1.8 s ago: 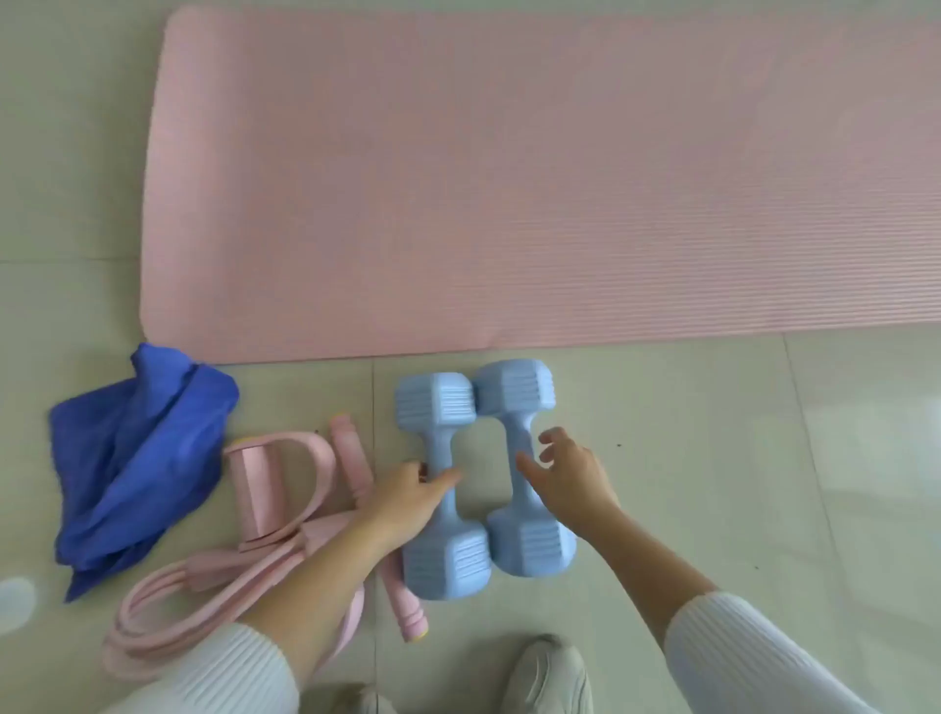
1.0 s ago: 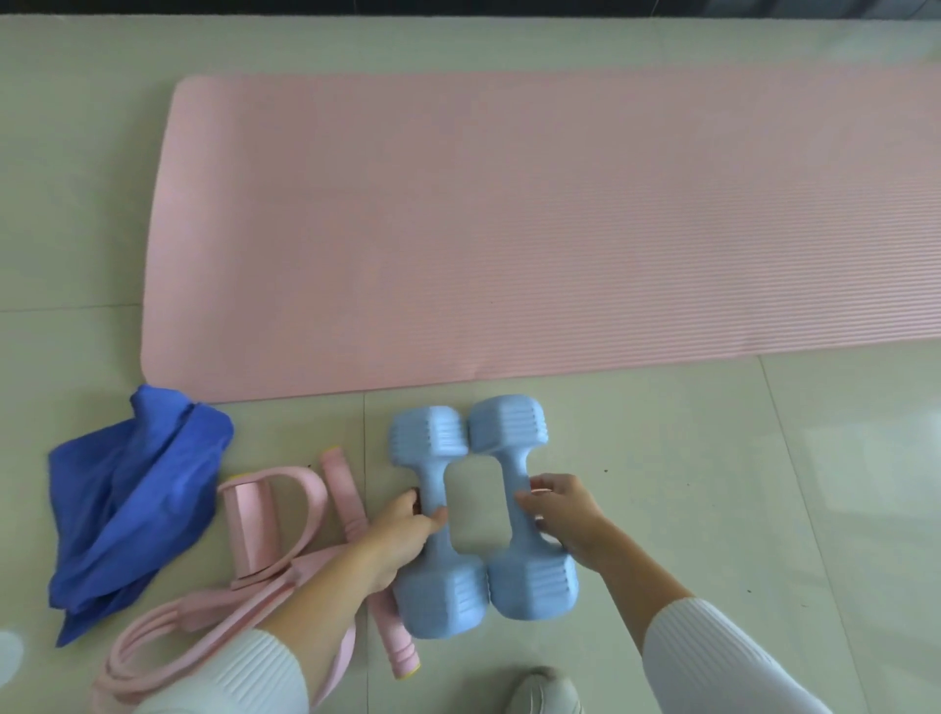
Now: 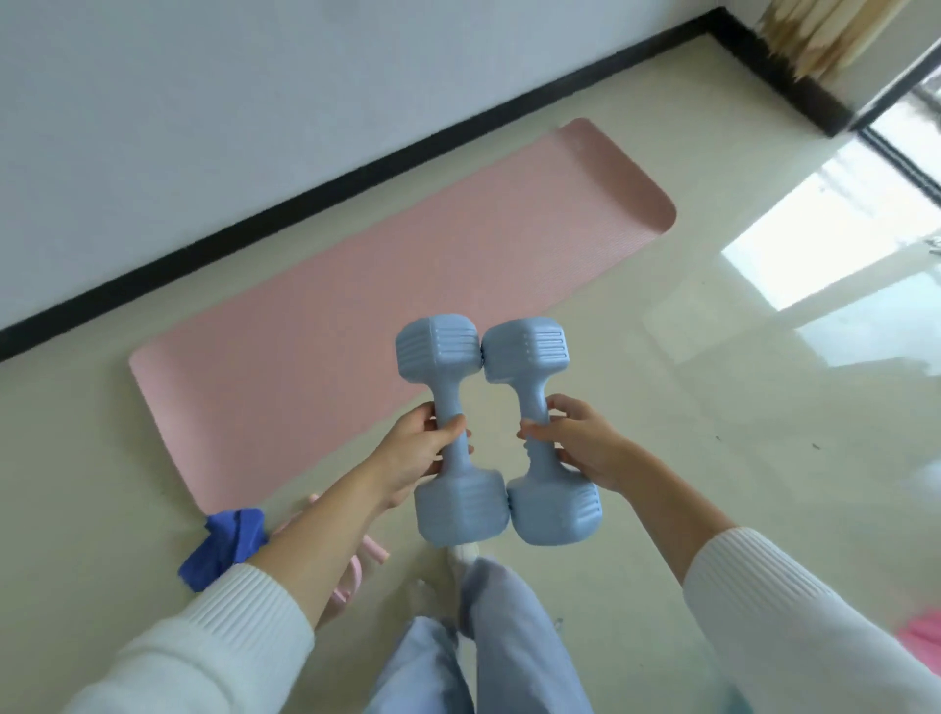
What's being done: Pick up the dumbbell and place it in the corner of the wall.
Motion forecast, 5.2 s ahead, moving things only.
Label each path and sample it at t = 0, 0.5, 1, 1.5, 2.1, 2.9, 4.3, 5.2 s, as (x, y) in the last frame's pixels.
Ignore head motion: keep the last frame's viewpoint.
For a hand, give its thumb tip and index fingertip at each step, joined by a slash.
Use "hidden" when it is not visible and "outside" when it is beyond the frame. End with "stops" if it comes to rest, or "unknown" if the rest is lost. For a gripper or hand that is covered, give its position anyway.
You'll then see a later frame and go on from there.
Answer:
light blue dumbbell: (451, 427) (751, 288) outside outside outside (818, 101) (810, 95) outside
light blue dumbbell: (538, 427) (840, 312) outside outside outside (832, 124) (816, 120) outside
left hand: (463, 419)/(464, 423) (758, 284)/(745, 294) outside/(933, 98) outside outside (812, 112)/(809, 116) (799, 103)/(793, 102) outside
right hand: (522, 430)/(528, 422) (809, 307)/(815, 303) outside outside outside (823, 126)/(822, 130) (815, 118)/(815, 129) outside

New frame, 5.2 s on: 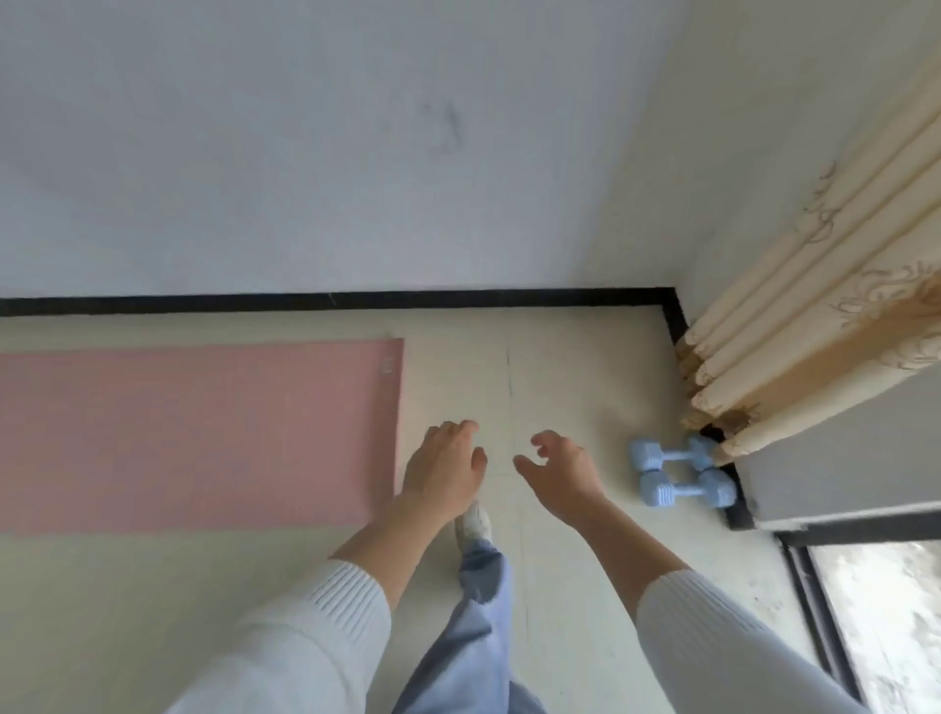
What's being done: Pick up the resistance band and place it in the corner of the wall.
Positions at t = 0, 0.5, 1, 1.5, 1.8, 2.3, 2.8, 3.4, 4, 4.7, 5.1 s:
pink pedal resistance band: hidden outside outside outside outside outside outside outside outside outside (82, 500)
left hand: (478, 439)/(476, 417) outside outside outside outside outside outside outside outside outside (36, 483)/(52, 488)
right hand: (518, 454)/(531, 439) outside/(12, 549) outside outside outside outside outside outside outside outside (87, 556)/(55, 602)

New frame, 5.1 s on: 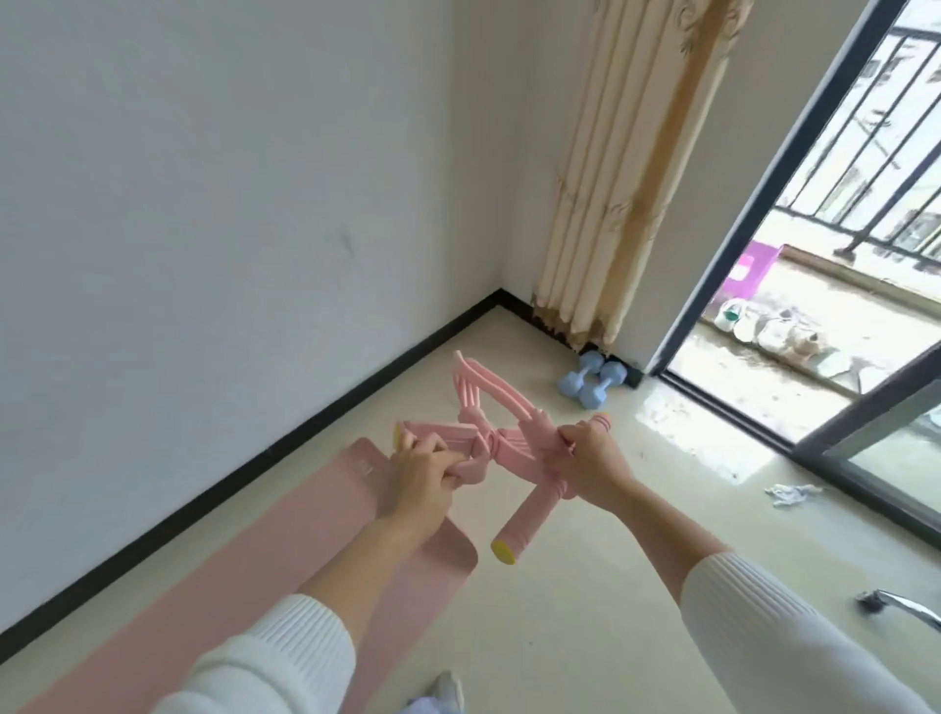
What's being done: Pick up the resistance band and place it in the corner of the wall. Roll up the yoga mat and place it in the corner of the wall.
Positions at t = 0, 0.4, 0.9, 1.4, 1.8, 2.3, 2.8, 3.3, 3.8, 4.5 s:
pink pedal resistance band: (507, 442) (564, 317) (559, 264) (538, 302) (543, 333) (540, 348) stops
left hand: (463, 471)/(472, 467) (534, 323)/(539, 324) (532, 265)/(538, 263) (512, 303)/(517, 303) (520, 333)/(524, 331) (516, 350)/(522, 352) (517, 355)/(524, 352) (509, 294)/(514, 292) (490, 246)/(487, 242) (491, 364)/(479, 358)
right hand: (545, 448)/(561, 464) (598, 316)/(601, 329) (584, 264)/(584, 272) (544, 304)/(545, 310) (541, 339)/(545, 343) (538, 355)/(542, 359) (540, 359)/(546, 359) (530, 300)/(536, 301) (510, 250)/(517, 246) (533, 357)/(527, 344)

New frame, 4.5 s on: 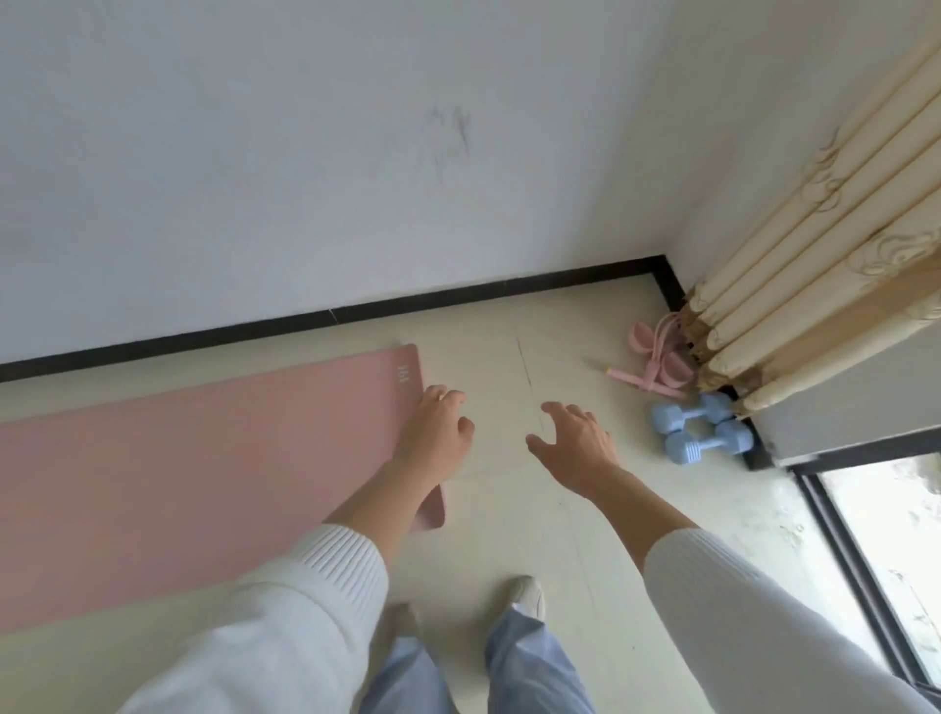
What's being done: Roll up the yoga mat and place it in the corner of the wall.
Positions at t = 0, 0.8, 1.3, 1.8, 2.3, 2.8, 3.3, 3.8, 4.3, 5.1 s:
pink yoga mat: (198, 478) (198, 478) (198, 478) (198, 478) (296, 475) (309, 465) (341, 470) (321, 471) (287, 480) (212, 499)
left hand: (460, 414)/(461, 391) (211, 535)/(225, 510) (311, 509)/(317, 493) (346, 490)/(350, 466) (349, 488)/(356, 459) (368, 465)/(368, 445) (363, 454)/(368, 450) (319, 459)/(328, 437) (278, 478)/(280, 451) (209, 499)/(218, 496)
right hand: (530, 433)/(545, 403) (270, 545)/(299, 512) (351, 512)/(366, 500) (411, 475)/(429, 455) (391, 464)/(394, 464) (382, 471)/(394, 456) (369, 470)/(369, 459) (339, 468)/(341, 465) (300, 461)/(299, 457) (211, 474)/(216, 468)

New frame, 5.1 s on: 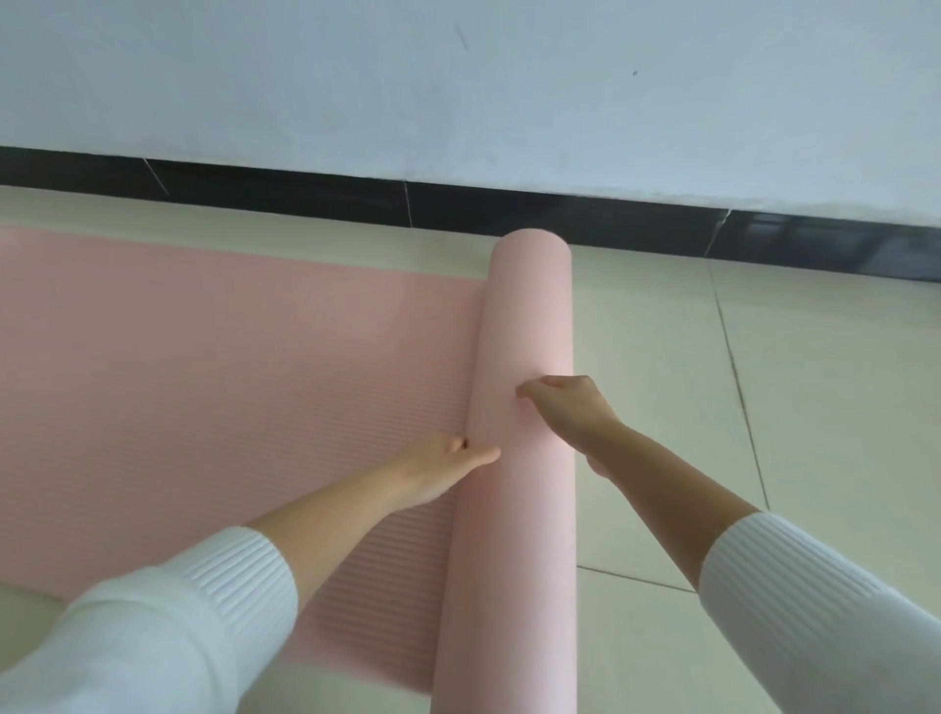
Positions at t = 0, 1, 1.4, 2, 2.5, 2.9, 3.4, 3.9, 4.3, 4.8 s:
pink yoga mat: (493, 449) (281, 429) (231, 423) (201, 409) (271, 427) (419, 453) (497, 463) (414, 459) (337, 450) (253, 433)
left hand: (500, 445)/(493, 450) (246, 444)/(241, 372) (167, 389)/(183, 376) (152, 400)/(179, 343) (272, 415)/(279, 351) (464, 452)/(450, 379) (511, 475)/(499, 406) (388, 464)/(383, 424) (322, 499)/(315, 388) (194, 456)/(209, 368)
right hand: (523, 385)/(518, 384) (324, 355)/(340, 341) (228, 368)/(233, 333) (220, 383)/(240, 382) (288, 400)/(315, 398) (481, 427)/(485, 422) (547, 434)/(568, 427) (432, 377)/(431, 391) (399, 379)/(401, 376) (278, 356)/(286, 353)

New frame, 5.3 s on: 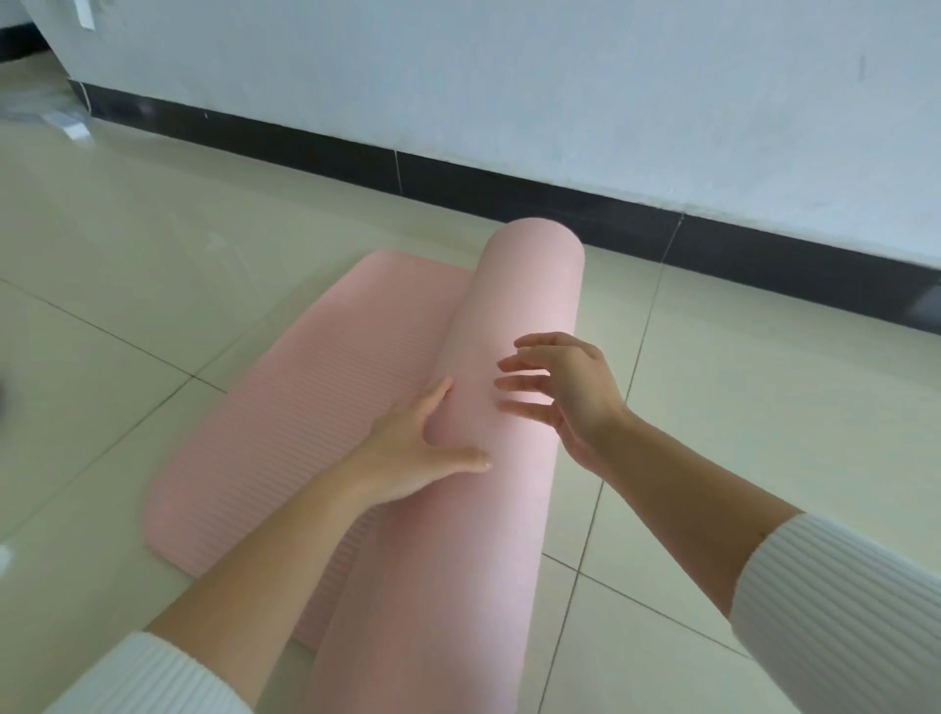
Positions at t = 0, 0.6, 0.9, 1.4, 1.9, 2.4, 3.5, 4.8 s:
pink yoga mat: (463, 442) (335, 390) (286, 382) (305, 378) (627, 111) outside hidden hidden
left hand: (494, 463)/(453, 374) (331, 380)/(312, 326) (209, 363)/(247, 334) (244, 387)/(238, 316) (545, 158)/(551, 58) outside unknown
right hand: (519, 362)/(510, 347) (423, 337)/(419, 323) (343, 365)/(348, 393) (399, 346)/(368, 390) (819, 36)/(694, 145) outside unknown

